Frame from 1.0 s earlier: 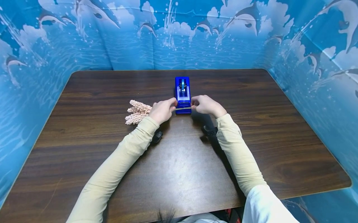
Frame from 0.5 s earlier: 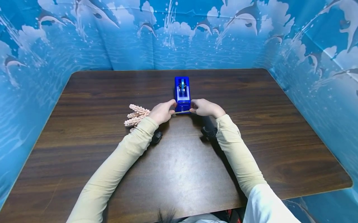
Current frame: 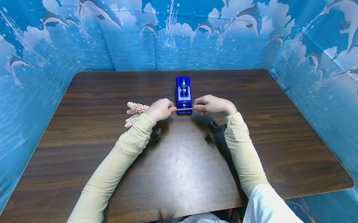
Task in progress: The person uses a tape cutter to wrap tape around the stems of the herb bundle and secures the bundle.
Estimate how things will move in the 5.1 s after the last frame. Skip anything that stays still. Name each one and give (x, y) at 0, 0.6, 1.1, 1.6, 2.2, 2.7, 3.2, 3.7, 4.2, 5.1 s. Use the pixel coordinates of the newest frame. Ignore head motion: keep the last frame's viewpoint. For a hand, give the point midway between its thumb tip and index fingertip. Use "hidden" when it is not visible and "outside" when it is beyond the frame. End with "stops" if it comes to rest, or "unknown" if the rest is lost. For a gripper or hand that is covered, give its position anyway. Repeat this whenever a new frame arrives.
bundle of pale pink flowering herb stems: (138, 112) (132, 107) (129, 108) (127, 110) (126, 110) (128, 102) (130, 97) (136, 82) (140, 61) (143, 70)
left hand: (171, 111) (165, 109) (163, 107) (164, 107) (163, 109) (163, 108) (163, 105) (158, 100) (154, 91) (144, 93)
right hand: (191, 110) (184, 107) (176, 105) (173, 105) (173, 107) (173, 110) (172, 109) (166, 110) (157, 96) (141, 121)

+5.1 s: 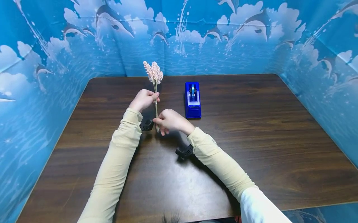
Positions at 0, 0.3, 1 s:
bundle of pale pink flowering herb stems: (154, 76) (160, 85) (162, 92)
left hand: (154, 97) (158, 105) (156, 111)
right hand: (152, 125) (156, 131) (159, 137)

